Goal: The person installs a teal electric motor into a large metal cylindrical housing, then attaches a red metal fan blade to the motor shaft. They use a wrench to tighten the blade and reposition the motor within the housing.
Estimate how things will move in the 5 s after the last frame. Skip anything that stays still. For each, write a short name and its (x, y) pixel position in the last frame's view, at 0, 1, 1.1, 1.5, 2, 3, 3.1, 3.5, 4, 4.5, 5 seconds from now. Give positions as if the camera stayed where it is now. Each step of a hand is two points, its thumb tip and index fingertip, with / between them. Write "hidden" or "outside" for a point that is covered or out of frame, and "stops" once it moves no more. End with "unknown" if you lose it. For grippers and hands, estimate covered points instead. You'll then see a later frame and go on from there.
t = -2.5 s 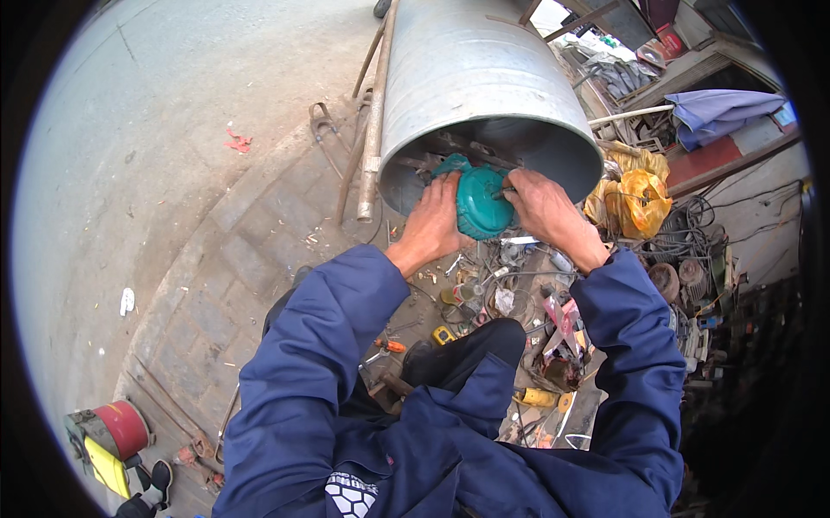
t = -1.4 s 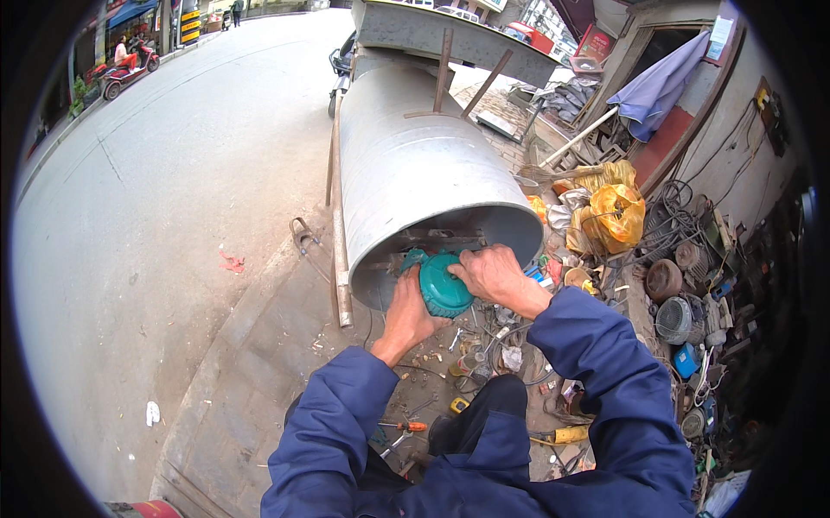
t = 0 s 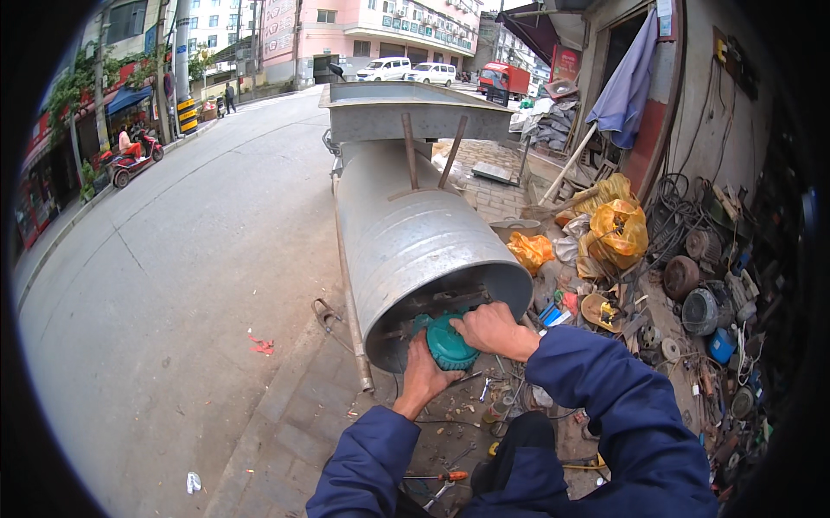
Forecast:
left hand: (462, 374)/(423, 328) (463, 374)/(425, 327) (462, 374)/(425, 328) (463, 372)/(426, 326) (463, 371)/(424, 326) (454, 374)/(417, 326) (455, 373)/(417, 326) (458, 373)/(421, 327) (458, 363)/(422, 317) (443, 355)/(410, 314) (442, 359)/(405, 315)
right hand: (457, 326)/(473, 328) (463, 330)/(460, 321) (462, 330)/(464, 323) (454, 329)/(465, 321) (450, 330)/(471, 326) (449, 330)/(456, 323) (447, 331)/(460, 327) (457, 329)/(464, 321) (445, 323)/(466, 319) (572, 444)/(568, 450) (570, 420)/(567, 422)

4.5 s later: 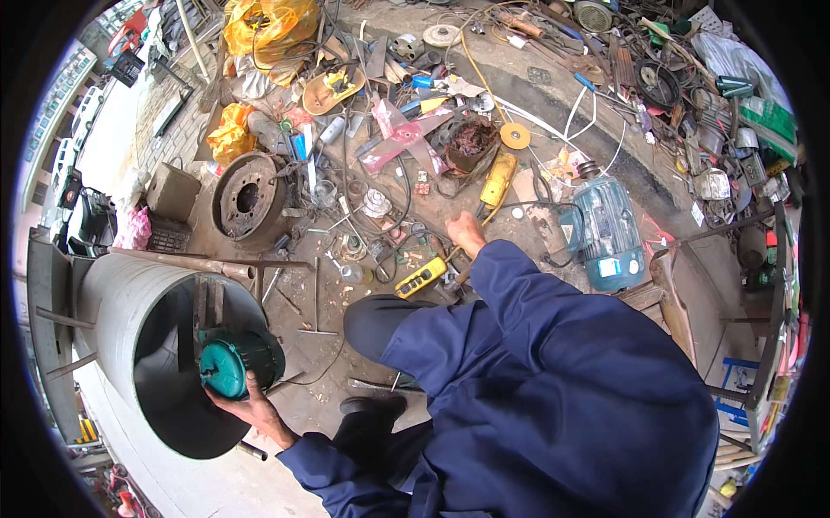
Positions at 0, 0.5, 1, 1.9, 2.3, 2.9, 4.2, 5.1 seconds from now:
red metal fan blade: (403, 136) (403, 136) (403, 134) (365, 132) (279, 224) (207, 426) (198, 395) (203, 377)
left hand: (248, 371)/(206, 381) (249, 379)/(206, 390) (254, 380)/(210, 395) (262, 370)/(213, 386) (262, 358)/(215, 378) (256, 358)/(218, 364) (245, 362)/(215, 368) (244, 359)/(214, 367)
right hand: (447, 221)/(453, 225) (420, 201)/(420, 204) (399, 153)/(397, 156) (376, 144)/(377, 148) (356, 221)/(360, 228) (252, 380)/(251, 380) (238, 372)/(243, 373) (227, 346)/(244, 352)

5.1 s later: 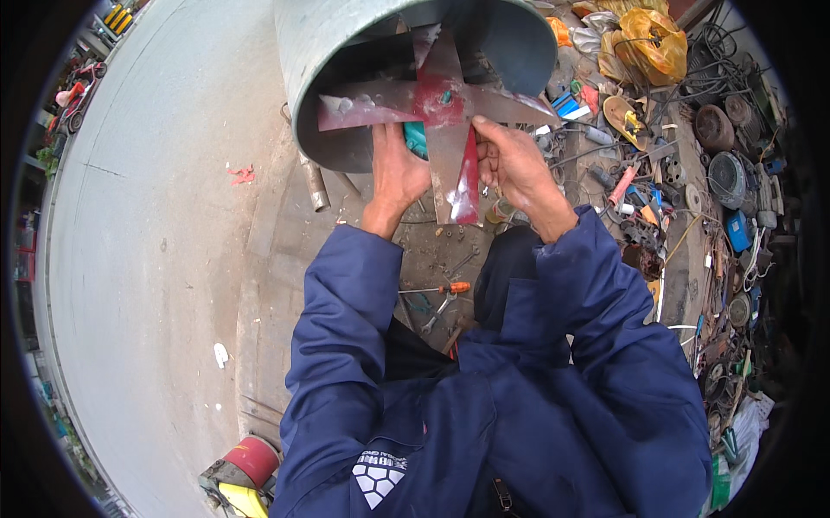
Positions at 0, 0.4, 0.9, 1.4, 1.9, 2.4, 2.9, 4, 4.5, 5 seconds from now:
teal electric motor: (419, 135) (417, 135) (405, 134) (438, 155) (434, 169) (447, 168) (424, 142) (437, 135) stops
small metal nut: hidden hidden hidden hidden hidden hidden (537, 167) (455, 96) (462, 87) (461, 92)
left hand: (451, 140)/(412, 102) (449, 149)/(415, 96) (440, 149)/(406, 101) (409, 150)/(379, 122) (392, 155)/(371, 139) (410, 158)/(392, 143) (453, 153)/(430, 113) (454, 147)/(445, 114) (459, 145)/(441, 114) (451, 147)/(445, 114)
right hand: (479, 120)/(468, 141) (500, 191)/(497, 197) (474, 264)/(477, 264) (444, 250)/(450, 249) (443, 237)/(445, 234) (449, 242)/(454, 238) (531, 172)/(530, 164) (459, 97)/(455, 82) (464, 79)/(456, 79) (464, 89)/(454, 87)

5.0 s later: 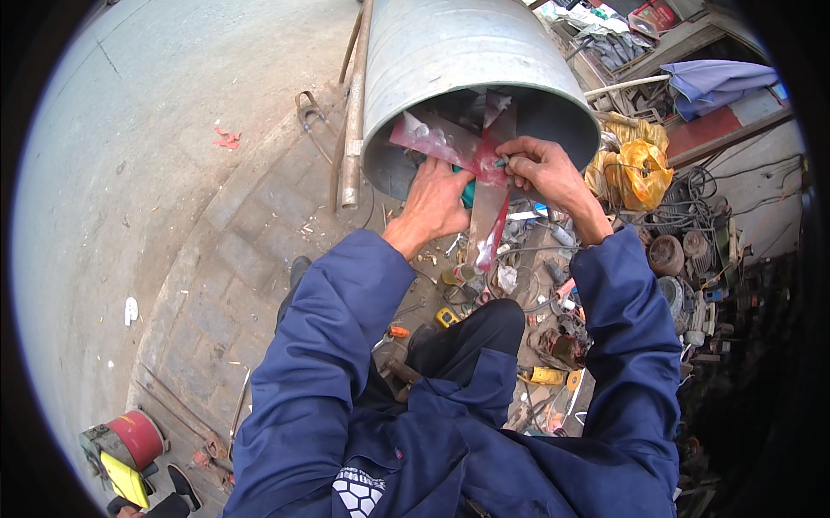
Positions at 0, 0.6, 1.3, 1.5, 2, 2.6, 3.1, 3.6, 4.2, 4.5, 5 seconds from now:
small metal nut: (504, 162) (488, 170) (494, 167) (496, 166) (499, 163) hidden hidden hidden (494, 158) (495, 158) hidden
right hand: (510, 161)/(499, 155) (495, 179)/(493, 161) (480, 209)/(489, 194) (480, 212)/(487, 197) (506, 167)/(504, 155) (492, 163)/(508, 158) (485, 154)/(505, 165) (492, 162)/(505, 155) stops

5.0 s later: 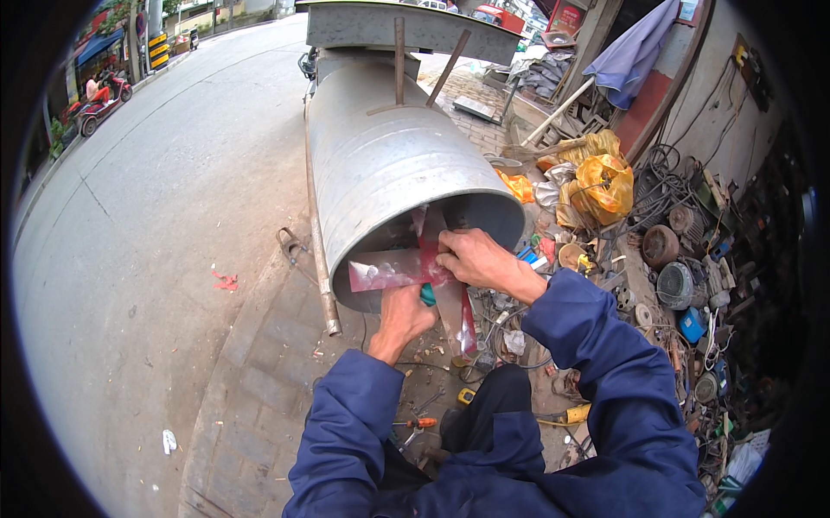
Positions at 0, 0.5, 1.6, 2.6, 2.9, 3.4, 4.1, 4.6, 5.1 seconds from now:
right hand: (442, 259)/(447, 251) (440, 260)/(447, 250) (445, 261)/(449, 252) (441, 257)/(458, 249) (446, 259)/(456, 246) (465, 255)/(457, 250) (446, 256)/(462, 251) (445, 260)/(455, 248) (439, 260)/(449, 249)

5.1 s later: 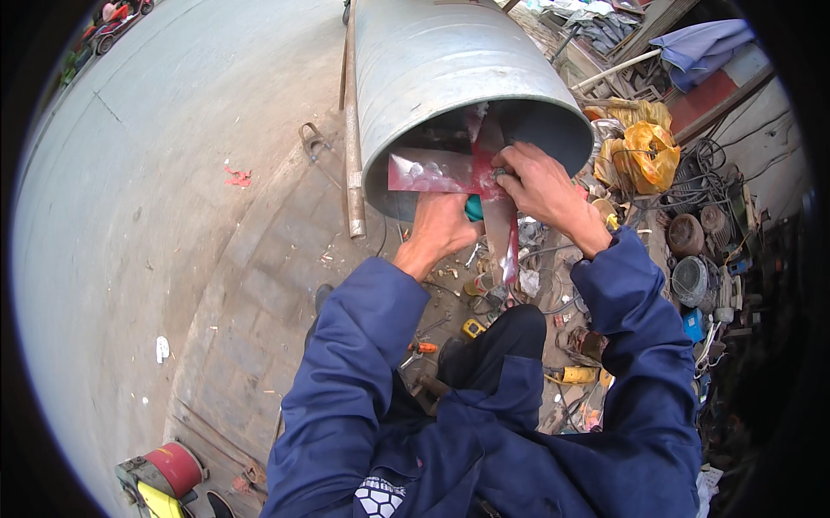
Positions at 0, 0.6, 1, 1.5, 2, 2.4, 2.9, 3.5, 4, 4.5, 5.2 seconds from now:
teal electric motor: (473, 207) (476, 206) (477, 205) (477, 205) (477, 205) (477, 205) (477, 205) (476, 204) (475, 204) (475, 205) (461, 182)
left hand: (475, 213)/(473, 202) (481, 211)/(480, 190) (476, 211)/(479, 190) (479, 213)/(480, 193) (477, 210)/(484, 187) (485, 212)/(485, 189) (477, 211)/(479, 190) (477, 213)/(480, 191) (481, 213)/(485, 190) (480, 210)/(485, 187) (489, 217)/(483, 178)

